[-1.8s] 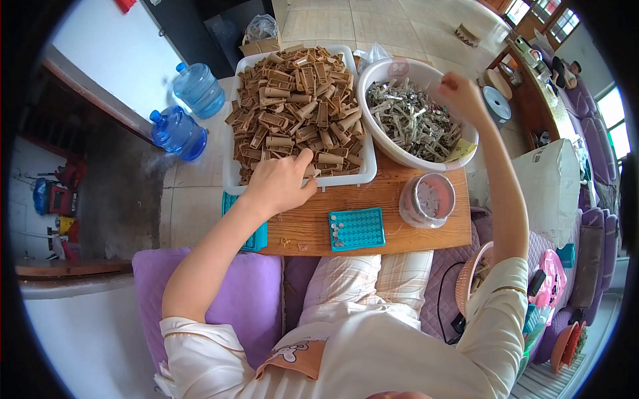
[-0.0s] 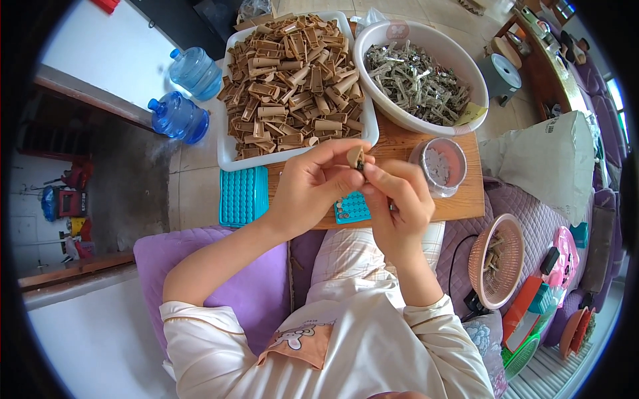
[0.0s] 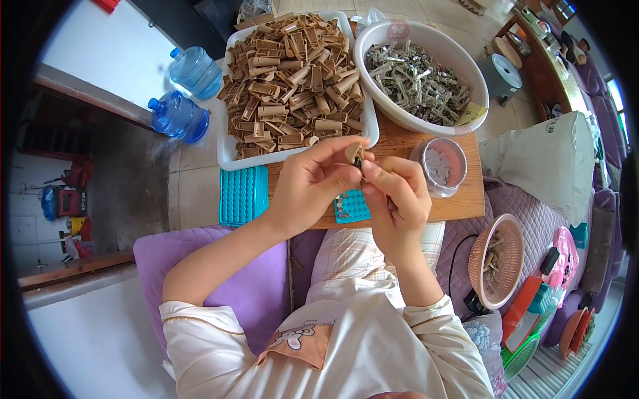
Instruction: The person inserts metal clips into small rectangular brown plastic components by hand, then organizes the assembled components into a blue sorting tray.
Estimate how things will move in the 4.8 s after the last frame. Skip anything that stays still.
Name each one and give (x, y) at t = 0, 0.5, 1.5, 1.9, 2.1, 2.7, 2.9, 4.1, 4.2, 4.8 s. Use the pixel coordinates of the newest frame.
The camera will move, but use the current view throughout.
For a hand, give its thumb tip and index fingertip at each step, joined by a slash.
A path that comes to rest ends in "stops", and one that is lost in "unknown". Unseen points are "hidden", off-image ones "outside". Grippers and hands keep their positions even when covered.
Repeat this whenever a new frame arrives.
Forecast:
brown plastic half shell: (353, 153) (348, 151) (348, 154) (353, 164) (359, 167) (326, 212) (334, 221) (326, 215) (326, 215) (333, 211)
metal clip insert with wire: (359, 163) (349, 155) (350, 158) (353, 166) (358, 170) (326, 210) (334, 218) (326, 211) (326, 211) (334, 211)
left hand: (360, 173)/(366, 140) (347, 155)/(358, 143) (336, 143)/(350, 132) (350, 167)/(356, 150) (354, 178)/(357, 157) (325, 208)/(335, 191) (330, 221)/(340, 198) (327, 214)/(336, 205) (326, 214)/(336, 205) (333, 217)/(340, 206)
right hand: (370, 180)/(371, 167) (361, 177)/(360, 159) (362, 181)/(367, 148) (351, 181)/(355, 154) (350, 179)/(356, 157) (348, 196)/(344, 180) (348, 195)/(342, 181) (345, 190)/(341, 182) (346, 192)/(340, 184) (345, 211)/(347, 206)

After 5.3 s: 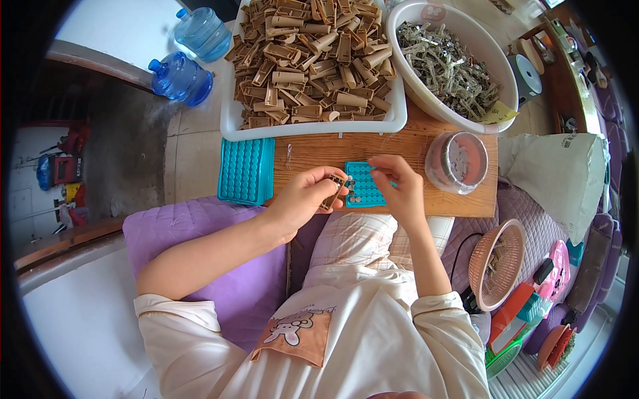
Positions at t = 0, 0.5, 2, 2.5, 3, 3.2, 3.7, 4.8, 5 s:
brown plastic half shell: (332, 193) (334, 195) (344, 190) (344, 197) (354, 198) (347, 192) (347, 184) (338, 165) (342, 166)
metal clip insert with wire: (334, 190) (336, 192) (346, 189) (348, 189) (358, 192) (349, 187) (349, 179) hidden hidden
brown plastic half shell: hidden hidden hidden hidden hidden (355, 88) (397, 117) (348, 167) (351, 167)
left hand: (337, 184)/(347, 181) (337, 188)/(349, 182) (344, 197)/(351, 188) (349, 187)/(357, 185) (357, 200)/(366, 187) (350, 187)/(360, 177) (344, 176)/(354, 165) (340, 176)/(342, 151) (341, 177)/(344, 154)
right hand: (372, 177)/(371, 165) (357, 178)/(355, 171) (347, 194)/(352, 178) (331, 119)/(332, 101) (318, 102)/(309, 97) (357, 96)/(347, 84) (403, 122)/(399, 115) (341, 183)/(351, 165) (342, 182)/(349, 169)

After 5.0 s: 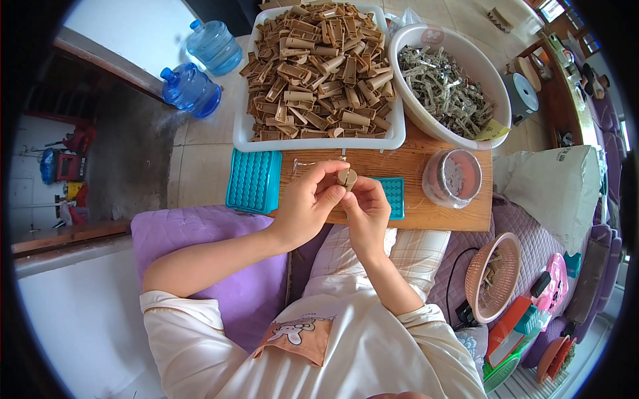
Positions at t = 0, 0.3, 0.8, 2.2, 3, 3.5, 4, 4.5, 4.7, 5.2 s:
brown plastic half shell: (343, 178) (347, 185) (347, 201) (348, 199) (348, 199) (347, 204) (344, 209) (354, 213) stops
brown plastic half shell: (351, 180) (347, 192) (349, 205) (352, 200) (351, 200) (350, 205) (347, 210) (357, 214) (354, 211) (358, 213)
small clear plastic tab: hidden hidden hidden hidden (427, 171) (360, 195) (354, 200) (365, 204) (362, 201) (367, 202)
left hand: (343, 188)/(346, 167) (352, 197)/(350, 180) (360, 221)/(355, 191) (349, 188)/(361, 192) (344, 182)/(357, 199) (339, 186)/(359, 205) (342, 192)/(356, 210) (348, 194)/(362, 215) (345, 192)/(357, 213) (359, 203)/(362, 213)
right hand: (343, 193)/(350, 181) (332, 197)/(338, 188) (325, 210)/(327, 206) (447, 169)/(445, 164) (433, 174)/(429, 170) (367, 198)/(367, 188) (362, 203)/(365, 197) (369, 205)/(374, 200) (366, 203)/(370, 199) (374, 201)/(375, 197)

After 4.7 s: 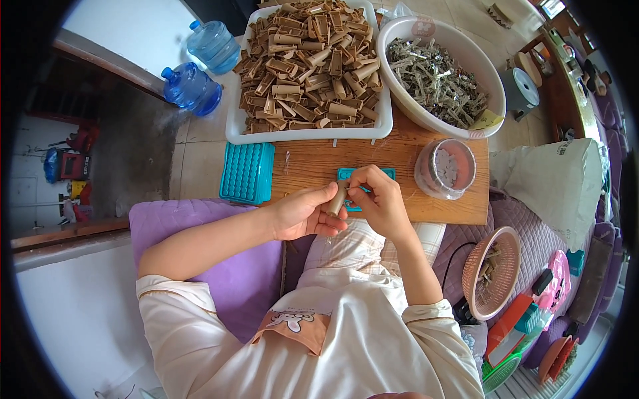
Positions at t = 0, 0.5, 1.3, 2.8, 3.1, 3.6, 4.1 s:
brown plastic half shell: (336, 199) (339, 199) (367, 228) hidden hidden hidden hidden
brown plastic half shell: (339, 199) (342, 200) (371, 229) hidden hidden hidden hidden
brown plastic half shell: hidden hidden hidden hidden hidden (290, 100) (311, 103)
left hand: (330, 180)/(343, 202) (341, 190)/(346, 200) (358, 269)/(355, 210) (270, 98)/(278, 92) (284, 104)/(288, 98) (302, 102)/(292, 100) (310, 102)/(316, 94)
right hand: (351, 191)/(355, 187) (359, 189)/(359, 184) (368, 239)/(351, 227) (499, 188)/(501, 183) (502, 189)/(504, 183) (450, 102)/(442, 91) (458, 40)/(455, 34)

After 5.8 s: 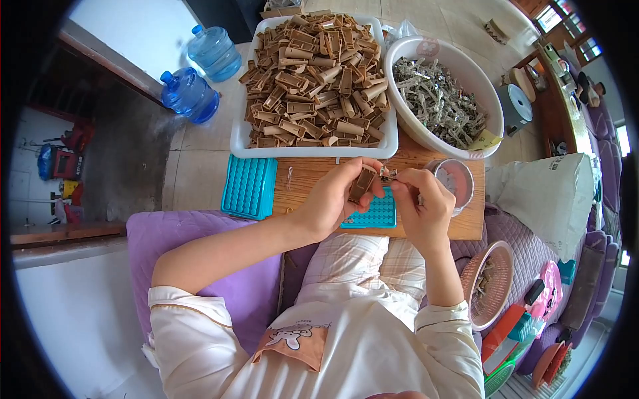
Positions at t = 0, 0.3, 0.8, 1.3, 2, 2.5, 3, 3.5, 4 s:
brown plastic half shell: (361, 185) (389, 180) (393, 188) (376, 170) (366, 164) (365, 163) (362, 160) (365, 167) (363, 170)
metal clip insert with wire: (387, 176) (396, 186) (399, 197) (375, 175) (367, 167) (366, 166) (361, 162) (365, 167) (363, 168)
left hand: (365, 167)/(384, 172) (391, 192)/(399, 169) (394, 206)/(399, 177) (378, 176)/(385, 157) (358, 151)/(370, 146) (362, 155)/(374, 147) (363, 168)/(370, 156) stops
right hand: (395, 185)/(400, 180) (400, 194)/(408, 191) (403, 206)/(409, 203) (381, 192)/(384, 185) (372, 185)/(388, 170) (375, 186)/(384, 159) (353, 169)/(362, 149) (370, 174)/(366, 153) (369, 179)/(363, 159)

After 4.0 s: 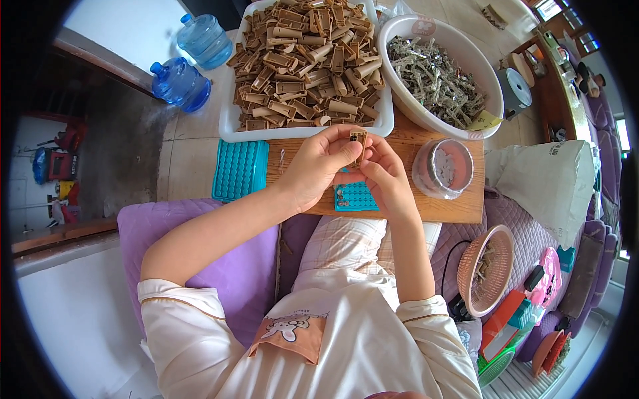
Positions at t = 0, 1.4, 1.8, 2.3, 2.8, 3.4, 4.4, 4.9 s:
brown plastic half shell: (356, 149) (326, 193) (319, 192) (322, 200) (324, 204) (326, 210) (323, 203) (333, 200)
metal clip insert with wire: (356, 147) (326, 189) (319, 181) (323, 196) (326, 200) (329, 202) (325, 199) (335, 199)
left hand: (358, 142)/(365, 132) (325, 191)/(333, 175) (324, 187)/(330, 174) (324, 189)/(335, 188) (327, 196)/(338, 191) (332, 208)/(340, 200) (328, 195)/(337, 193) (335, 205)/(343, 197)
right hand: (364, 159)/(356, 138) (354, 185)/(355, 181) (335, 193)/(333, 182) (345, 194)/(346, 186) (345, 192)/(343, 185) (338, 207)/(341, 200) (351, 202)/(351, 197) (343, 210)/(349, 205)

